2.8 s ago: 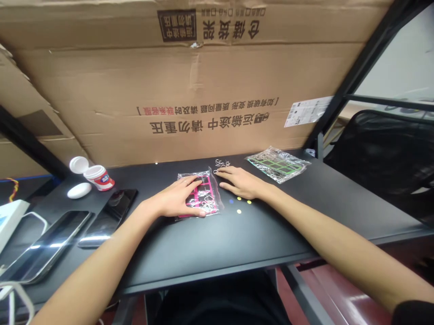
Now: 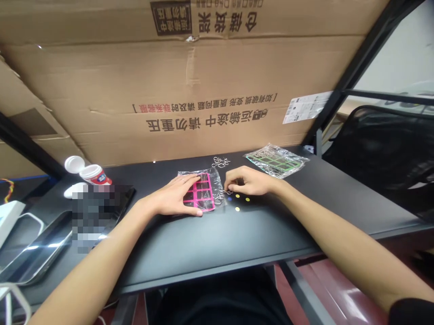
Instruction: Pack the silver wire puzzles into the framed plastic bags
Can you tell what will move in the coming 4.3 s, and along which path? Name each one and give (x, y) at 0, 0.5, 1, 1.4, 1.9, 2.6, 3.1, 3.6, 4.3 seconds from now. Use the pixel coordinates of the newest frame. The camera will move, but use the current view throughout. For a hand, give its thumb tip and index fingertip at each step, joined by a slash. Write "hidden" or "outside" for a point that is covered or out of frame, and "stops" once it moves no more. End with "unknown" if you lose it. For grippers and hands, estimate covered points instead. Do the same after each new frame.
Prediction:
pink grid frame card: (197, 193) (197, 193) (197, 193) (197, 193) (197, 193) (197, 193) (197, 193) (200, 191) (200, 169)
clear plastic bag: (201, 191) (201, 192) (201, 192) (201, 192) (201, 192) (201, 192) (201, 191) (202, 190) (202, 167)
silver wire puzzle: (228, 193) (230, 195) (229, 180) (223, 179) (222, 168) (221, 167) hidden hidden hidden
right hand: (230, 188)/(226, 193) (237, 191)/(231, 197) (239, 182)/(237, 186) (237, 181)/(226, 182) (236, 177)/(224, 172) (234, 179)/(223, 175) (235, 186)/(227, 189) (217, 189)/(213, 185) (223, 172)/(222, 170)

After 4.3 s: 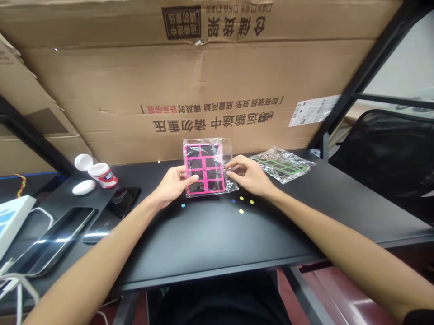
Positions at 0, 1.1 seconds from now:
pink grid frame card: (205, 170) (224, 156)
clear plastic bag: (207, 168) (184, 169)
left hand: (203, 177)/(204, 171) (178, 180)/(171, 160)
right hand: (227, 174)/(227, 172) (237, 156)/(240, 162)

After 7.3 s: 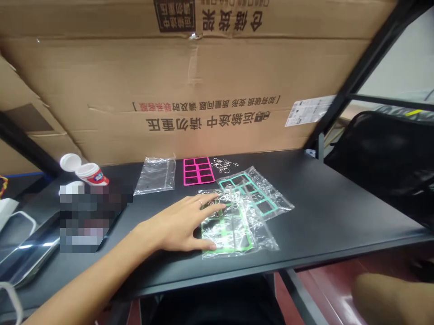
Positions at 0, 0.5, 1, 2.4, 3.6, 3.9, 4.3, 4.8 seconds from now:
plastic bag with green frame: (231, 227) (212, 222) (206, 220) (205, 223) (200, 229) (201, 229) (207, 227) (206, 222)
plastic bag with teal frame: (254, 196) (254, 196) (254, 196) (254, 196) (274, 181) (277, 183) (275, 183) (266, 164)
left hand: (213, 249)/(224, 207) (202, 225)/(207, 199) (196, 227)/(204, 195) (199, 236)/(205, 188) (192, 198)/(182, 199) (183, 198)/(174, 203) (189, 192)/(186, 197) (190, 189)/(188, 192)

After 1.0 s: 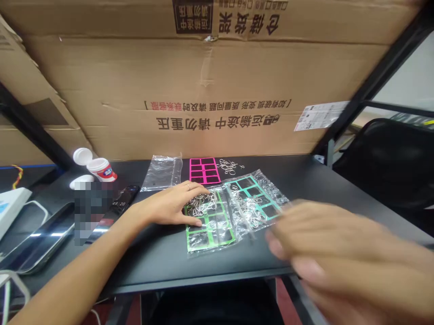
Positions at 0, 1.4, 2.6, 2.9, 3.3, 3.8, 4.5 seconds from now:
plastic bag with green frame: (212, 220) (210, 223) (205, 230) (206, 229) (212, 227) (211, 222) (211, 215)
plastic bag with teal frame: (255, 200) (255, 200) (283, 186) (285, 188) (283, 187) (275, 168) (275, 172)
left hand: (202, 227)/(211, 196) (204, 236)/(212, 189) (198, 198)/(188, 198) (190, 197)/(180, 202) (196, 192)/(193, 197) (197, 189)/(194, 191) (201, 192)/(196, 177)
right hand: (260, 257)/(242, 237) (218, 210)/(212, 206) (232, 197)/(238, 197) (261, 190)/(269, 187) (259, 185)/(267, 184) (249, 182)/(244, 176) (225, 203)/(233, 191)

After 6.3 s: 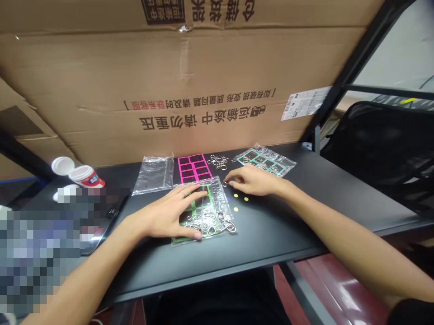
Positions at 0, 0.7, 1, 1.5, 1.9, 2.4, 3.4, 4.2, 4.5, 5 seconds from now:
silver wire puzzle: (229, 226) (231, 226) (232, 218) (229, 204) (228, 197) (230, 187) (233, 196) (225, 167) (225, 165) hidden
silver wire puzzle: hidden hidden hidden hidden hidden hidden (247, 209) (247, 209) (246, 212) (229, 174)
right hand: (233, 185)/(227, 184) (240, 225)/(229, 224) (239, 220)/(235, 219) (235, 206)/(242, 204) (237, 199)/(235, 201) (239, 191)/(240, 191) (238, 188)/(234, 189) (233, 176)/(226, 174) (241, 210)/(249, 212) (229, 178)/(232, 182)

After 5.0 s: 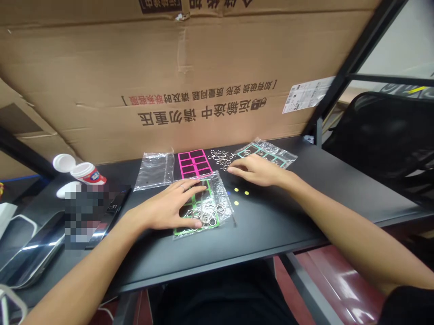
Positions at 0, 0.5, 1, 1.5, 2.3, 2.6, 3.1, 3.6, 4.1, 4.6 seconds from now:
plastic bag with green frame: (200, 206) (200, 206) (200, 206) (200, 206) (192, 205) (193, 207) (188, 205) (190, 202) stops
silver wire puzzle: hidden (223, 211) (222, 213) (229, 193) hidden hidden hidden hidden hidden hidden
right hand: (229, 173)/(232, 177) (230, 210)/(221, 206) (226, 217)/(223, 210) (229, 197)/(229, 193) (221, 217)/(203, 198) (223, 224)/(199, 199) (226, 224)/(197, 189) (225, 214)/(211, 200) (223, 210)/(221, 196) (226, 197)/(215, 192)

